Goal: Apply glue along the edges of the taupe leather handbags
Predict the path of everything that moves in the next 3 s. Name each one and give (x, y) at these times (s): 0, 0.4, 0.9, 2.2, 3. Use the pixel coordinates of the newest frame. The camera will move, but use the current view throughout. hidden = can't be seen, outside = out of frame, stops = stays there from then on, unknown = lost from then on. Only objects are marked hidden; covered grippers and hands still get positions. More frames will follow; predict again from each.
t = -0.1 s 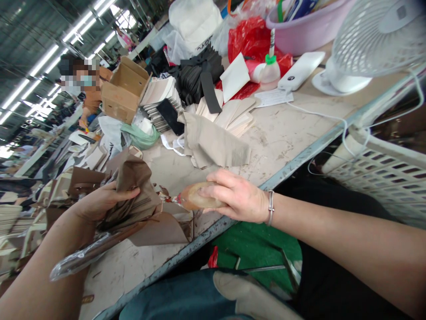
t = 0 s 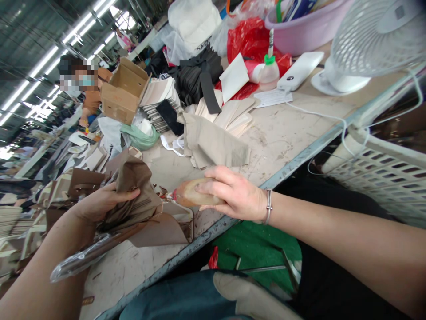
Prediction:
amber glue squeeze bottle: (193, 193) (198, 192) (199, 192) (197, 193) (202, 196)

